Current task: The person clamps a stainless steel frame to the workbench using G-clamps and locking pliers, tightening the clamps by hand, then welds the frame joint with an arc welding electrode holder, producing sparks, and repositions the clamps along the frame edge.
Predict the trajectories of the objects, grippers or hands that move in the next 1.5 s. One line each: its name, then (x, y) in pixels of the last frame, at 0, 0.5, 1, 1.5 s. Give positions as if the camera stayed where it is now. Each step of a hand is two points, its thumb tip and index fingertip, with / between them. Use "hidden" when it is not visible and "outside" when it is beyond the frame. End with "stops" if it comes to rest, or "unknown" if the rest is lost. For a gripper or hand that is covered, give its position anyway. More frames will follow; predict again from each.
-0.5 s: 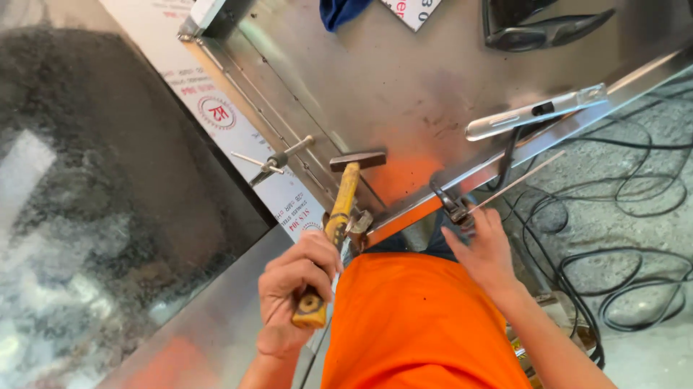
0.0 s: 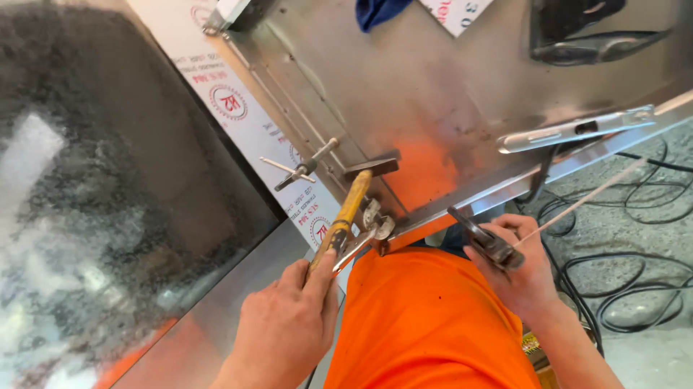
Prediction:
black electrode holder with welding rod: (493, 245) (463, 219) (460, 200) (443, 203)
left hand: (325, 295)/(326, 254) (315, 292)/(313, 245) (332, 296)/(330, 250) (332, 299)/(333, 249)
right hand: (471, 252)/(479, 230) (454, 234)/(458, 220) (452, 220)/(455, 199) (447, 225)/(450, 198)

